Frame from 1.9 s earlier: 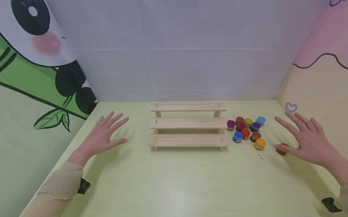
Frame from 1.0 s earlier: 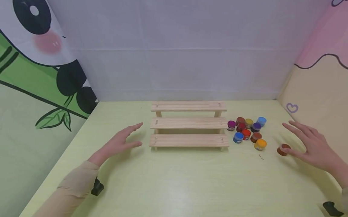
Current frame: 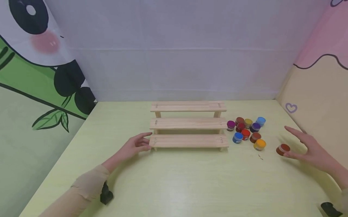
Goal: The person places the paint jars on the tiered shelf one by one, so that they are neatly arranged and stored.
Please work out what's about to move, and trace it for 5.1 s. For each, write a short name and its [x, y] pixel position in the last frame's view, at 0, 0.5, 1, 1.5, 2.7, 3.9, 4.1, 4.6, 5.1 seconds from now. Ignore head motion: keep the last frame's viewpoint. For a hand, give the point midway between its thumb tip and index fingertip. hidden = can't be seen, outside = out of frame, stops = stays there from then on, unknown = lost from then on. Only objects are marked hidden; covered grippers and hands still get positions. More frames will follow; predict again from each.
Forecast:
reddish-brown paint jar: [283, 149] [283, 149] [283, 149] [283, 149] [282, 145] [261, 112] [255, 108] [237, 104] [219, 103]
right hand: [279, 140] [280, 144] [277, 145] [277, 146] [278, 142] [256, 111] [250, 107] [231, 103] [214, 100]

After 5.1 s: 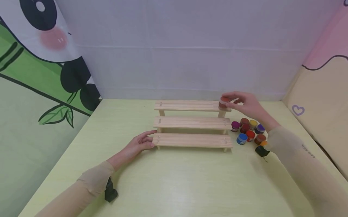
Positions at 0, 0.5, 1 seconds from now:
reddish-brown paint jar: [224, 102] [206, 100] [188, 100]
right hand: [219, 100] [201, 98] [183, 98]

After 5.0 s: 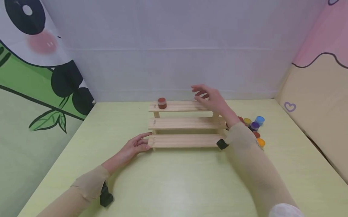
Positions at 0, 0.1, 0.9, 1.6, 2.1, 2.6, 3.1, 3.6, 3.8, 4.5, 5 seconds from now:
light blue paint jar: [259, 121] [259, 121] [259, 121] [259, 121] [259, 121] [259, 121] [259, 120] [260, 117] [261, 114] [259, 105] [256, 98]
right hand: [188, 93] [194, 91] [235, 89] [255, 106] [255, 114] [253, 119] [252, 119] [254, 116] [255, 113] [254, 104] [251, 97]

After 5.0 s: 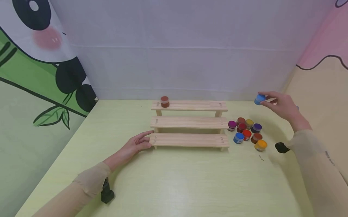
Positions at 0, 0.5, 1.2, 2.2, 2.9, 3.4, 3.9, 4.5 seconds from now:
light blue paint jar: [260, 99] [251, 96] [230, 93] [199, 95] [187, 97] [182, 99] [182, 102] [182, 102]
right hand: [254, 98] [245, 95] [225, 92] [193, 94] [181, 97] [176, 98] stops

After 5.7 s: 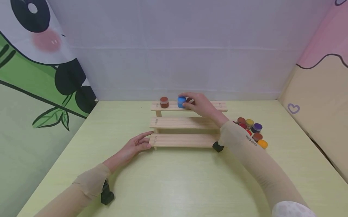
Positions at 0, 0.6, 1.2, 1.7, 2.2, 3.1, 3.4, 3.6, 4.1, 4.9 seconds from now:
right hand: [176, 101] [176, 99] [181, 99] [188, 99] [200, 98] [229, 102] [235, 108] [239, 113] [247, 126] [258, 140]

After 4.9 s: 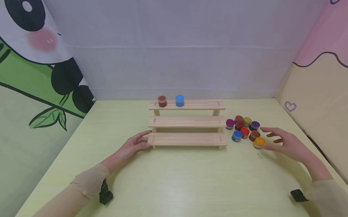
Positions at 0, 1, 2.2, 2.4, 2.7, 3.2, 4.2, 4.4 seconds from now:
orange-yellow paint jar: [259, 143] [258, 143] [257, 142] [257, 141] [257, 140] [257, 138] [249, 118] [245, 115]
right hand: [256, 138] [251, 144] [251, 142] [251, 141] [251, 140] [252, 138] [244, 118] [239, 115]

